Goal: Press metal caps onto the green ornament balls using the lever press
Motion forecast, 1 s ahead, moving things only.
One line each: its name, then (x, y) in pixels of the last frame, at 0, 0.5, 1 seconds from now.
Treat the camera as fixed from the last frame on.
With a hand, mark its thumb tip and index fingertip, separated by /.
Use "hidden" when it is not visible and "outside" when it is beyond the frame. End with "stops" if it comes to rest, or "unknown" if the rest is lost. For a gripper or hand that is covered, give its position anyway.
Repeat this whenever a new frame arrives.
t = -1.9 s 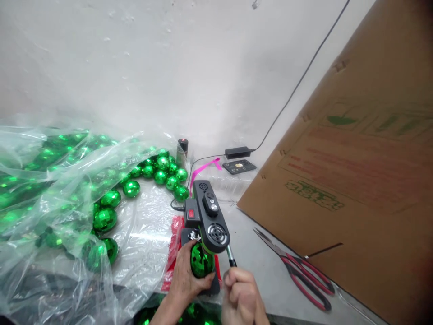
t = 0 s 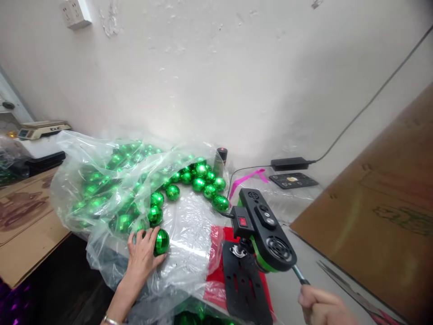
green faceted ornament ball: (160, 242) (199, 262) (220, 277)
press lever with black grip: hidden (332, 315) (342, 316)
left hand: (156, 250)/(158, 230) (192, 261)/(190, 242) (217, 266)/(214, 259)

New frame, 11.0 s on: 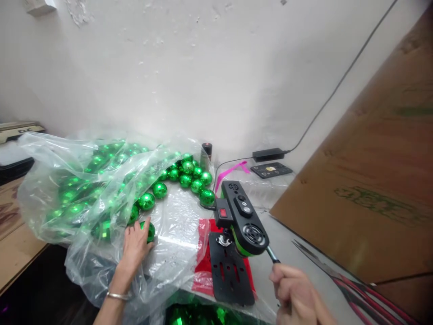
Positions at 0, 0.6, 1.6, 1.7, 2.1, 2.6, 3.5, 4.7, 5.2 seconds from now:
green faceted ornament ball: (146, 232) (213, 252) (234, 266) (234, 266) (234, 266) (234, 265) (233, 265) hidden hidden
press lever with black grip: (286, 283) (294, 289) (294, 301) (289, 305) (287, 309) (288, 308) (290, 304) (292, 285) (294, 285)
left hand: (148, 236)/(147, 216) (214, 254)/(203, 238) (236, 281)/(221, 247) stops
right hand: (286, 276)/(279, 308) (299, 266)/(290, 303) (299, 279)/(285, 305) (296, 284)/(282, 309) (294, 289)/(277, 311) (293, 291)/(276, 311) (296, 290)/(274, 309) (296, 272)/(280, 303) unknown

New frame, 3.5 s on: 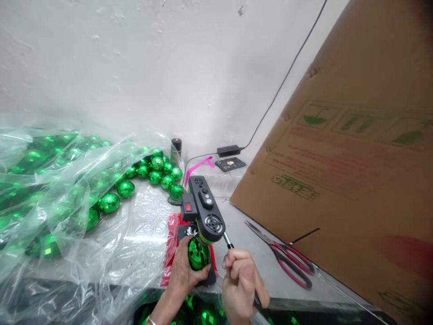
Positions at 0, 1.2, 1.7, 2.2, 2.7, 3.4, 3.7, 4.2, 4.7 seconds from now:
green faceted ornament ball: (176, 192) (176, 192) (178, 190) (168, 239) (193, 253) (204, 256) (199, 254) (198, 254) (186, 242)
press lever with black grip: (242, 273) (242, 260) (245, 259) (248, 258) (249, 263) stops
right hand: (244, 262)/(229, 282) (244, 248)/(233, 276) unknown

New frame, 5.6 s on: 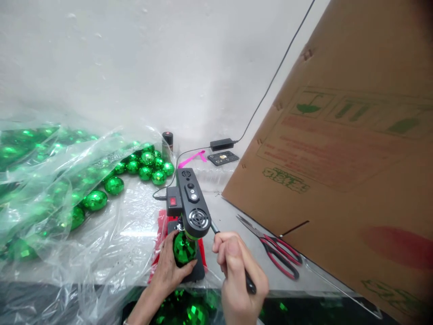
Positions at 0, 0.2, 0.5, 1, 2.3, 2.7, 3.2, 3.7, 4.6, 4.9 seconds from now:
green faceted ornament ball: (185, 248) (185, 247) (183, 249) (184, 252) (189, 253) (189, 253) (190, 252) (190, 250) (190, 248) (176, 281)
press lever with black grip: (233, 257) (233, 258) (232, 257) (232, 258) (226, 266) (226, 265) (226, 267) (226, 268) (227, 263) (229, 260)
left hand: (191, 258)/(178, 232) (191, 256)/(177, 230) (188, 260)/(175, 233) (188, 264)/(176, 236) (191, 266)/(181, 236) (192, 267)/(182, 236) (193, 266)/(183, 235) (193, 266)/(184, 234) (194, 263)/(185, 232) (181, 300)/(168, 260)
right hand: (231, 239)/(218, 269) (231, 238)/(219, 271) (232, 237)/(220, 271) (232, 238)/(219, 271) (231, 256)/(215, 281) (230, 257)/(214, 282) (228, 257)/(212, 281) (228, 256)/(213, 281) (229, 254)/(217, 278) (230, 241)/(219, 272)

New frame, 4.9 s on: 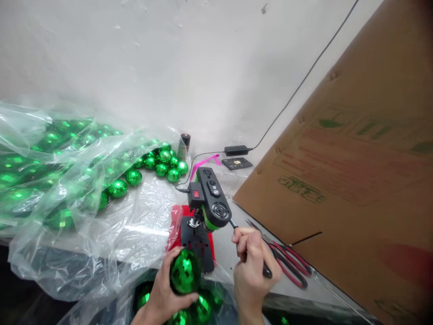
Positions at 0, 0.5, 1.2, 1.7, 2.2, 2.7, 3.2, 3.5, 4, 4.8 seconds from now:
green faceted ornament ball: (118, 189) (118, 189) (119, 186) (148, 214) (150, 210) (174, 226) (182, 230) (191, 241) (198, 244) (199, 245)
press lever with black grip: (250, 247) (245, 252) hidden hidden (246, 245) (252, 244) (252, 246) (252, 247) (252, 248) (243, 256)
left hand: (188, 290)/(178, 251) (172, 302)/(172, 276) (129, 188)/(123, 179) (152, 211)/(149, 202) (157, 214)/(147, 198) (180, 233)/(170, 213) (179, 226)/(176, 221) (195, 248)/(182, 228) (203, 255)/(190, 228) (202, 256)/(191, 230)
right hand: (253, 231)/(238, 258) (247, 242)/(232, 261) unknown

